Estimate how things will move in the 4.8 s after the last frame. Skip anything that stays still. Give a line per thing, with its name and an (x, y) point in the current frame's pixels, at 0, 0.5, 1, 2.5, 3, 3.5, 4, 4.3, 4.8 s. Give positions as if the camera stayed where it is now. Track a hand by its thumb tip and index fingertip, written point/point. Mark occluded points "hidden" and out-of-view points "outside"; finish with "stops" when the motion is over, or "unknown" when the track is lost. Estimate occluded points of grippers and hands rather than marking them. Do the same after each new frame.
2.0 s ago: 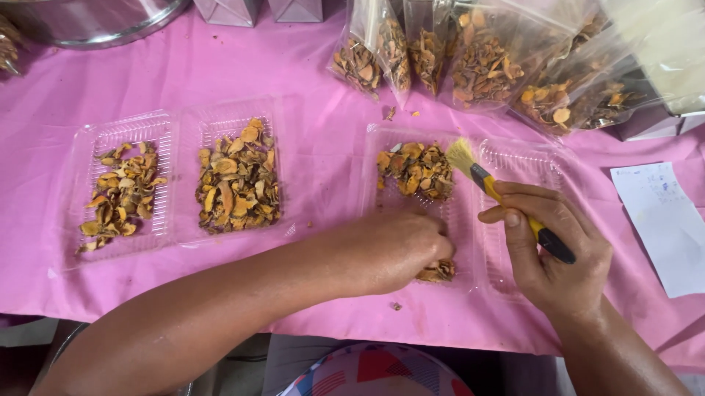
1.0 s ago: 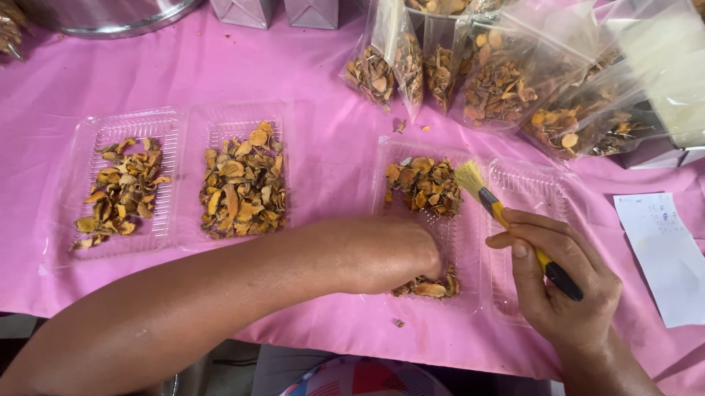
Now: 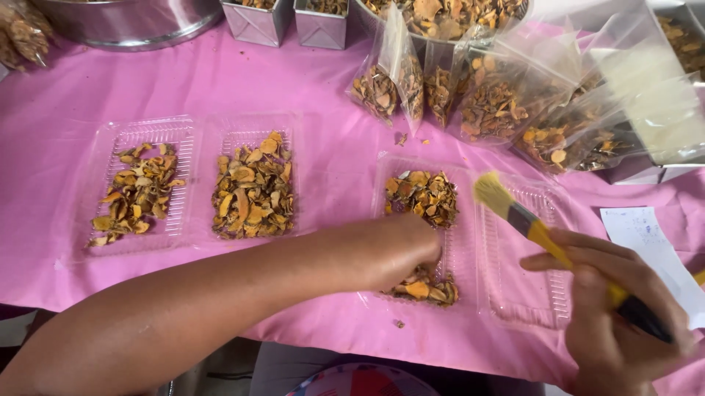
yellow-handled paintbrush: (562, 253) (543, 318) (562, 288) (458, 282) (482, 303) (469, 306) (501, 305) (495, 300) (464, 304)
clear plastic clamshell container with dried slices: (471, 240) (471, 240) (471, 240) (474, 247) (481, 251) (480, 247) (477, 250) stops
handful of dried turmeric slices: hidden (415, 238) (436, 185) hidden hidden hidden hidden hidden hidden
left hand: (403, 272)/(405, 278) (425, 243)/(433, 231) (436, 194)/(440, 176) (367, 235)/(371, 184) (394, 251)/(393, 213) (393, 241)/(393, 209) (391, 242)/(390, 209) (386, 241)/(390, 208) (384, 239)/(387, 206)
right hand: (583, 263)/(568, 255) (587, 340)/(558, 320) (606, 309)/(580, 292) (464, 292)/(451, 270) (477, 305)/(461, 293) (468, 311)/(445, 295) (494, 305)/(474, 288) (488, 303)/(465, 287) (475, 312)/(453, 297)

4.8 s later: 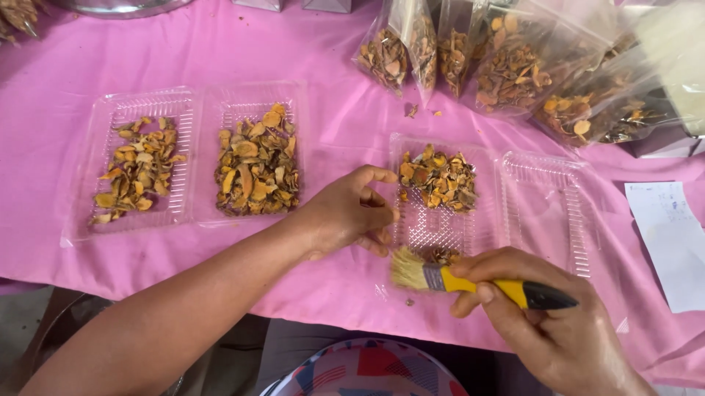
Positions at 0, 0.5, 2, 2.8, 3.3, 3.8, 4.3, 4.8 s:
yellow-handled paintbrush: (480, 284) (502, 274) (540, 277) (600, 281) (584, 324) (568, 293) (624, 282) (534, 302)
handful of dried turmeric slices: hidden hidden hidden hidden (445, 240) (448, 206) hidden hidden
left hand: (394, 217)/(397, 183) (396, 217)/(398, 184) (404, 282)/(410, 295) (431, 277)/(435, 293) (454, 263)/(462, 242) (444, 233)/(465, 200) (421, 169)/(471, 168) (394, 219)/(466, 179)
right hand: (492, 291)/(469, 276) (495, 283)/(472, 269) (551, 295)/(544, 277) (634, 316)/(622, 283) (638, 354)/(613, 331) (624, 322)/(600, 299) (683, 303)/(660, 290) (548, 312)/(529, 303)

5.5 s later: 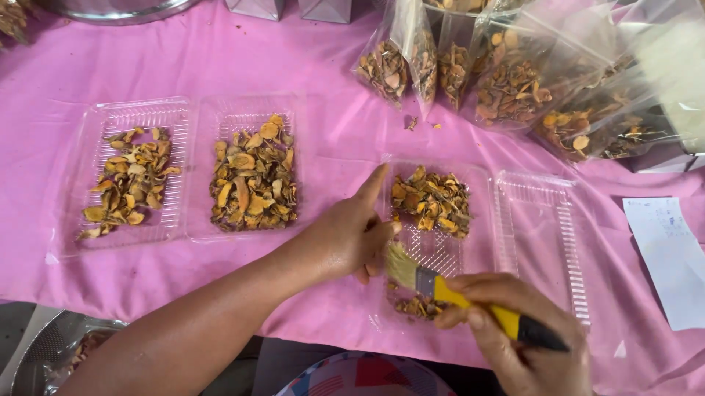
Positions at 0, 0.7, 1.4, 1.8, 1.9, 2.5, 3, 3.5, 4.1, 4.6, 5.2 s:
yellow-handled paintbrush: (471, 301) (498, 315) (568, 315) (612, 309) (608, 305) (597, 296) (603, 298) (586, 347) (636, 321) (608, 328) (561, 305)
handful of dried turmeric slices: hidden hidden hidden hidden hidden hidden hidden (454, 265) (463, 194) hidden hidden
left hand: (400, 230)/(383, 167) (400, 223)/(382, 170) (402, 230)/(382, 167) (415, 279)/(457, 253) (440, 306)/(470, 299) (457, 327)/(466, 332) (477, 320)/(455, 314) (460, 289)/(473, 280) (470, 217)/(476, 200) (422, 207)/(437, 220) (368, 199)/(399, 139)
right hand: (476, 313)/(463, 288) (503, 320)/(477, 304) (578, 317)/(560, 308) (631, 312)/(616, 308) (623, 308)/(610, 304) (615, 300)/(597, 289) (622, 303)/(609, 296) (661, 381)/(620, 358) (701, 343)/(667, 331) (650, 346)/(626, 328) (557, 307)/(544, 287)

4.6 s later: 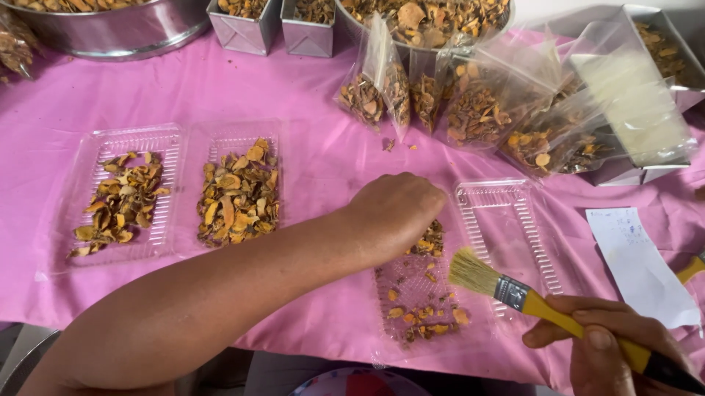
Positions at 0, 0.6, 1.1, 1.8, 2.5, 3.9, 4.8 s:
yellow-handled paintbrush: (562, 320) (516, 298) (468, 309) (467, 322) (506, 323) (490, 342) (518, 299)
clear plastic clamshell container with dried slices: (460, 262) (460, 262) (470, 268) (453, 248) (450, 252) (453, 249) (440, 253)
left hand: (397, 217)/(411, 228) (347, 210)/(374, 155) (387, 199)/(381, 209) (376, 189)/(371, 198) (370, 187)/(359, 200) (375, 188)/(360, 201) (398, 334)/(407, 346)
right hand: (597, 334)/(577, 319) (511, 299)/(502, 283) (465, 319)/(460, 296) (474, 326)/(457, 318) (505, 316)/(487, 308) (475, 334)/(461, 333) (523, 293)/(502, 285)

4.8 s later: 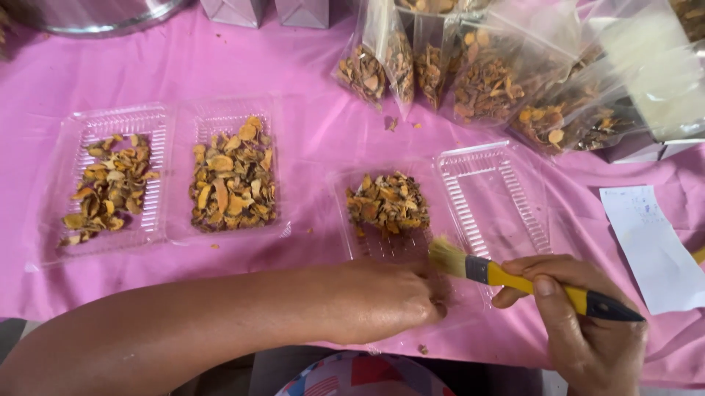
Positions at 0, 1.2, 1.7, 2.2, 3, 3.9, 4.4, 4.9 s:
yellow-handled paintbrush: (533, 285) (556, 291) (562, 280) (568, 289) (455, 323) (465, 285) (484, 332) (513, 350)
clear plastic clamshell container with dried slices: (454, 235) (454, 235) (454, 235) (454, 235) (446, 241) (441, 250) (442, 250) (444, 245)
pinch of dried turmeric bits: hidden (423, 279) (408, 204) hidden hidden hidden hidden hidden
left hand: (405, 321)/(414, 332) (411, 285)/(422, 295) (410, 217)/(420, 206) (397, 172)/(395, 186) (348, 175)/(360, 165) (363, 163)/(357, 183) (373, 164)/(349, 180) (371, 169)/(367, 179)
right hand: (538, 279)/(515, 270) (580, 296)/(544, 269) (601, 284)/(574, 278) (593, 294)/(574, 281) (459, 325)/(431, 307) (462, 299)/(451, 278) (488, 339)/(466, 323) unknown

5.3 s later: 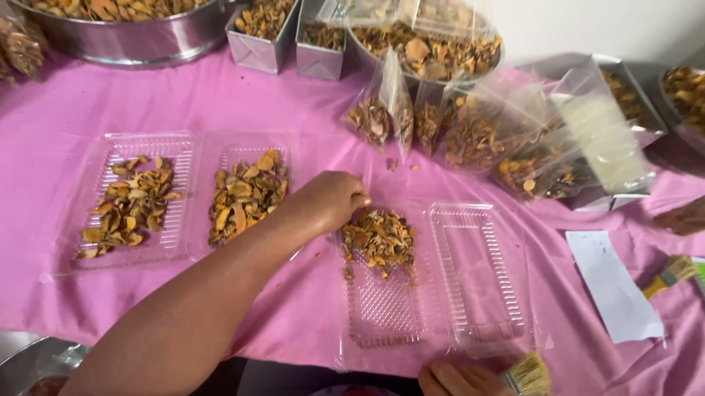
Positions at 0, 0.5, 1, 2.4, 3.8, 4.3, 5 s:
yellow-handled paintbrush: (509, 385) (510, 363) (521, 322) (509, 243) (494, 236) (398, 232) (360, 237)
clear plastic clamshell container with dried slices: (435, 277) (433, 272) (438, 282) (410, 251) (407, 236) (404, 229) (404, 229)
left hand: (364, 211)/(363, 216) (363, 200)/(358, 213) (351, 207)/(346, 224) (405, 329)/(411, 313) (421, 300)/(413, 269) unknown
right hand: (424, 387)/(422, 367) (463, 361)/(447, 332) (458, 311)/(460, 294) (493, 252)/(482, 242) (474, 246)/(474, 238) (405, 261)/(389, 253) (623, 189)/(636, 192)

